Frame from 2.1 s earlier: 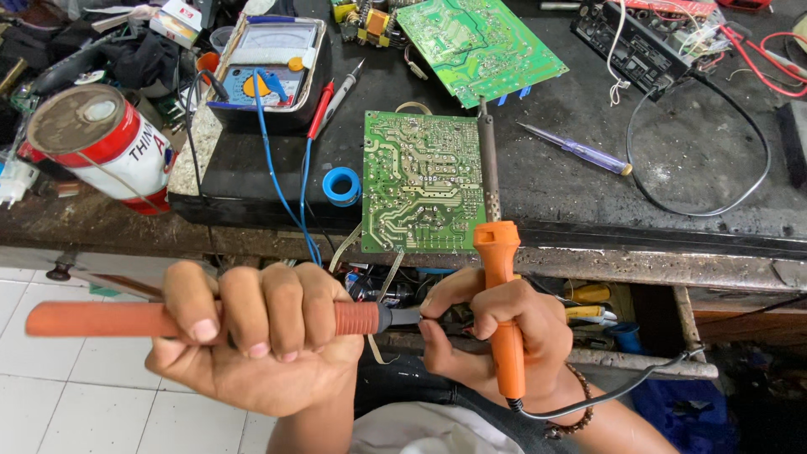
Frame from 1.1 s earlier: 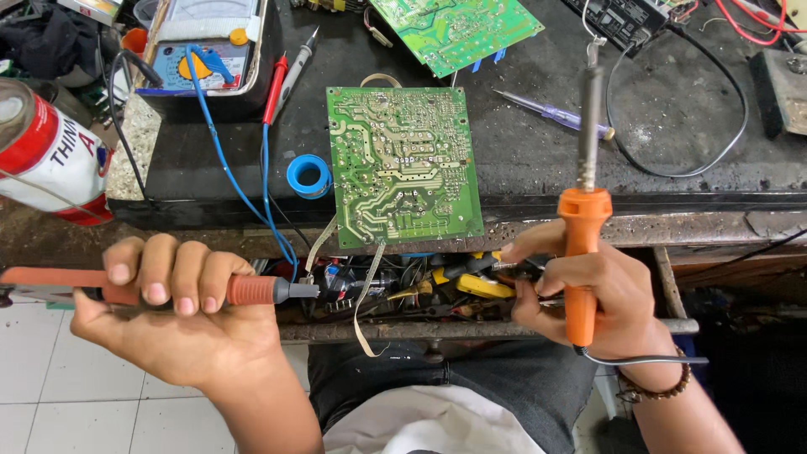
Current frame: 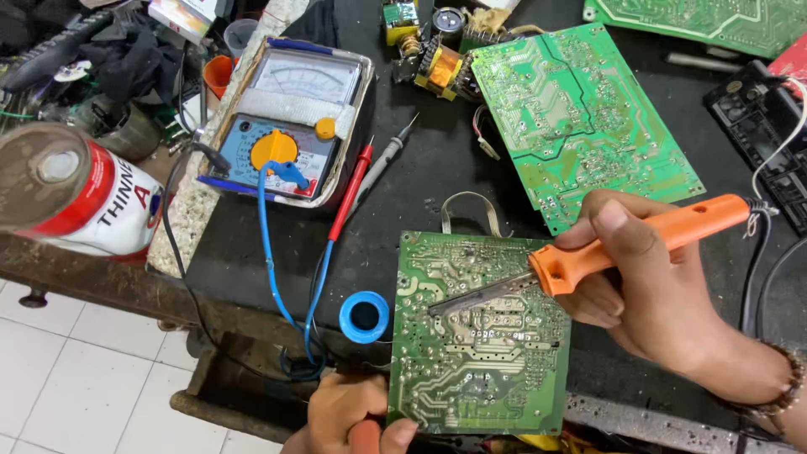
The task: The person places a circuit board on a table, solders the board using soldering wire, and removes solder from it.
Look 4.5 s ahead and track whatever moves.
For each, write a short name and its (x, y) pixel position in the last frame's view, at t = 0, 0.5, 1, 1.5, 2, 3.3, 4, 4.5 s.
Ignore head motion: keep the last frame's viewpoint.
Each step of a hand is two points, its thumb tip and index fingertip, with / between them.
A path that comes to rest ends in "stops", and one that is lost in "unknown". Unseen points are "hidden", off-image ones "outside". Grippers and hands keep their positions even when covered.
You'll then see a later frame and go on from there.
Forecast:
orange soldering iron: (574, 265) (584, 292) (607, 326) (619, 272) (605, 279) (591, 276) (594, 289) (595, 299)
red desoldering pump: (364, 438) (376, 452) (353, 424) (329, 395) (334, 369) (347, 324) (351, 316) (353, 315)
blue spool of solder wire: (364, 317) (364, 317) (364, 317) (364, 317) (364, 317) (385, 341) (392, 338) (392, 338)
left hand: (406, 411)/(381, 419) (421, 433)/(380, 445) (387, 421)/(376, 446) (390, 421)/(366, 384) (347, 349)/(359, 339) (396, 339)/(356, 361) (398, 333)/(349, 359) (399, 332)/(347, 358)
right hand: (611, 208)/(571, 252) (615, 237)/(594, 280) (614, 322)/(618, 294) (663, 220)/(621, 262) (642, 230)/(604, 267) (624, 221)/(584, 261) (631, 242)/(597, 280) (633, 252)/(595, 290)

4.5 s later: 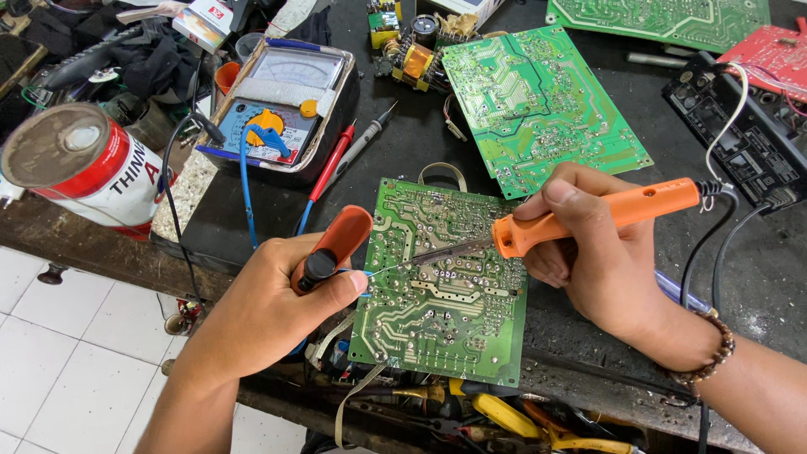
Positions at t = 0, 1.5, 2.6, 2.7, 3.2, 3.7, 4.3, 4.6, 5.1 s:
red desoldering pump: (324, 259) (221, 376) (237, 379) (239, 379) (227, 371) (170, 353) (185, 392) (214, 390) (277, 380)
blue spool of solder wire: (361, 284) (328, 243) stops
left hand: (365, 276)/(318, 298) (236, 321)/(218, 338) (266, 333)/(254, 338) (269, 334)/(255, 338) (247, 331)/(219, 340) (174, 363)/(129, 348) (169, 435)/(139, 402) (202, 432)/(184, 389) (285, 393)/(235, 407)
right hand: (556, 184)/(531, 224) (559, 181)/(532, 221) (568, 165)/(529, 217) (575, 154)/(530, 213) (561, 150)/(526, 206) (549, 164)/(524, 212) (522, 193)/(546, 232) stops

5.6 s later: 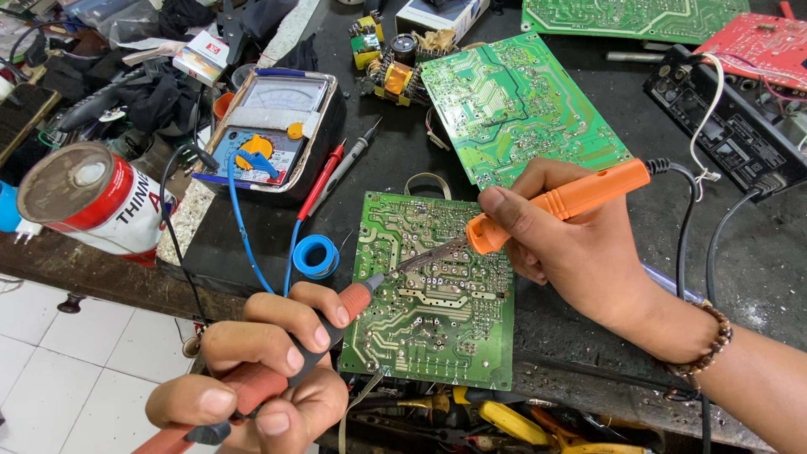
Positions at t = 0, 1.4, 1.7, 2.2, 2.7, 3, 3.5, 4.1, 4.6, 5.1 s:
orange soldering iron: (497, 231) (512, 213) (507, 219) (501, 225) (487, 221) (487, 223) (467, 224) (480, 226) (476, 227) (471, 235)
red desoldering pump: (267, 376) (118, 272) (128, 291) (122, 255) (128, 254) (102, 261) (287, 268) (244, 289) (242, 289) (257, 291)
blue spool of solder wire: (315, 256) (315, 256) (315, 256) (315, 256) (315, 256) (315, 256) (315, 256) (306, 306) (298, 311) (309, 309)
red multimeter probe: (322, 180) (322, 180) (322, 180) (322, 180) (322, 180) (322, 180) (322, 180) (293, 230) (314, 244) (314, 244)
left hand: (275, 396)/(231, 401) outside/(97, 313) (70, 289)/(76, 324) (75, 235)/(89, 229) (52, 242)/(89, 217) (167, 262)/(144, 256) (281, 268)/(303, 229) (268, 282)/(273, 302) (276, 280)/(275, 305) (287, 281)/(285, 304)
right hand: (487, 195)/(516, 230) (520, 165)/(534, 213) (521, 173)/(509, 208) (517, 178)/(507, 216) (513, 172)/(490, 208) (507, 177)/(488, 214) (489, 216)/(479, 214) (500, 195)/(489, 214) (491, 200)/(481, 221) (497, 195)/(474, 226)

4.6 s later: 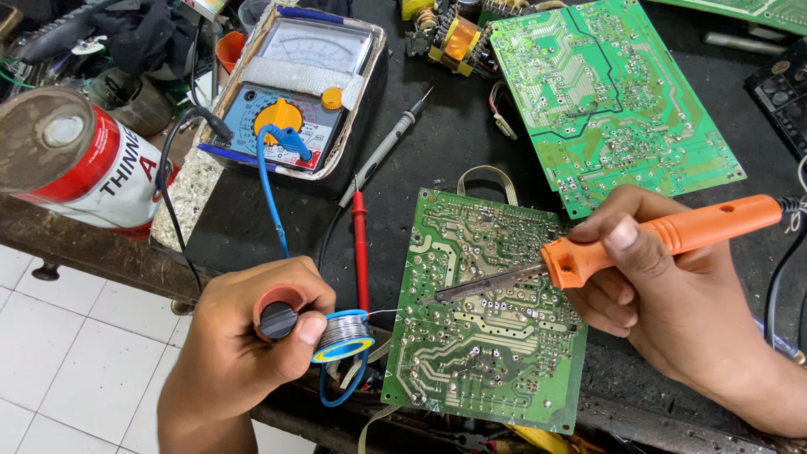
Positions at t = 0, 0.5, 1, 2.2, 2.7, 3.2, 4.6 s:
orange soldering iron: (579, 260) (568, 267) (565, 266) (564, 290) (566, 281) stops
red desoldering pump: (279, 314) (295, 316) (295, 316) (302, 314) (302, 309) (271, 295) (159, 391)
blue spool of solder wire: (340, 335) (353, 332) (351, 334) (359, 337) (358, 335) (331, 261) (339, 244)
left hand: (324, 310)/(315, 330) (337, 310)/(326, 329) (335, 311)/(324, 331) (344, 314)/(331, 332) (345, 313)/(323, 334) (321, 260)/(306, 269) (169, 428)/(123, 356)
right hand: (612, 232)/(584, 251) (620, 226)/(567, 253) (614, 225)/(559, 251) (604, 262)/(558, 274) (609, 244)/(559, 262) (606, 249)/(556, 265) (602, 245)/(555, 269)

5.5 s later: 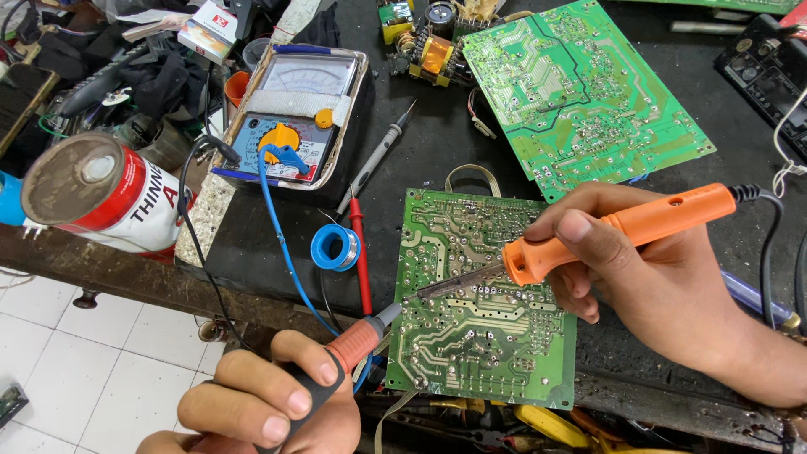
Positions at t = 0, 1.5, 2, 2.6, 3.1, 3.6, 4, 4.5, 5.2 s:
orange soldering iron: (538, 259) (722, 200) (615, 324) (698, 262) (614, 242) (559, 261) (555, 274) stops
red desoldering pump: (284, 404) (227, 300) (344, 303) (317, 275) (158, 282) (142, 305) (144, 325) (224, 426) (236, 428)
left hand: (236, 433)/(239, 444) (174, 291)/(176, 267) (295, 295)/(298, 267) (268, 236)/(275, 228) (118, 283)/(111, 247) (106, 324)/(96, 294) (118, 353)/(99, 319) outside outside
right hand: (566, 216)/(531, 244) (657, 281)/(654, 255) (611, 413)/(616, 419) (687, 354)/(656, 316) (688, 222)/(623, 221) (596, 246)/(571, 236) (586, 257)/(572, 247) (585, 258)/(565, 250) (581, 259)/(560, 252)

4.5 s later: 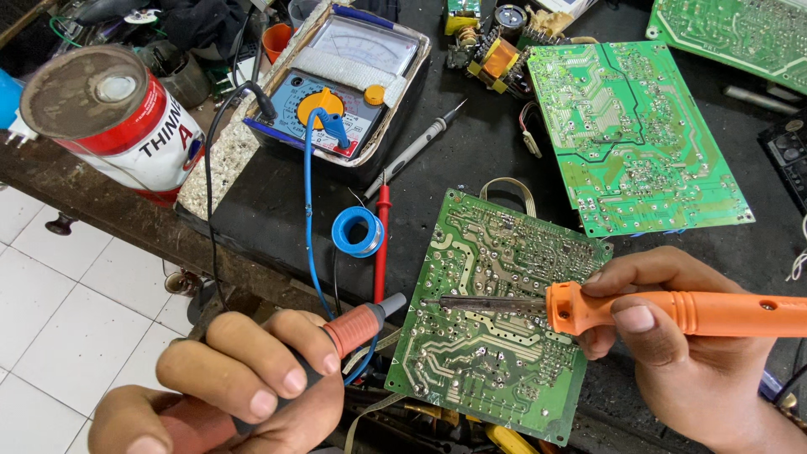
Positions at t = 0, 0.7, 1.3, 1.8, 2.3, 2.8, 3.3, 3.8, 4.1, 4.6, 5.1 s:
orange soldering iron: (584, 309) (582, 310) (578, 309) (580, 310) (581, 308) (584, 307) (652, 259) (593, 270) (587, 280) (587, 290) (584, 289)
red desoldering pump: (233, 404) (247, 408) (235, 407) (243, 414) (253, 414) (280, 419) (357, 295) (162, 247) (155, 235) (151, 275) (248, 361)
left hand: (174, 444)/(198, 436) (173, 436)/(221, 438) outside/(194, 447) outside/(208, 453) outside outside/(257, 439) (450, 364)/(479, 342) (31, 212)/(120, 289) (55, 192)/(119, 276) (74, 315)/(89, 270) (249, 358)/(214, 411)
right hand: (625, 301)/(598, 287) (623, 302)/(595, 288) (619, 301)/(592, 286) (617, 304)/(594, 288) (618, 301)/(593, 286) (619, 296)/(589, 285) (718, 233)/(654, 241) (644, 245)/(594, 249) (642, 257)/(596, 263) (635, 270)/(595, 277) (631, 266)/(590, 270)

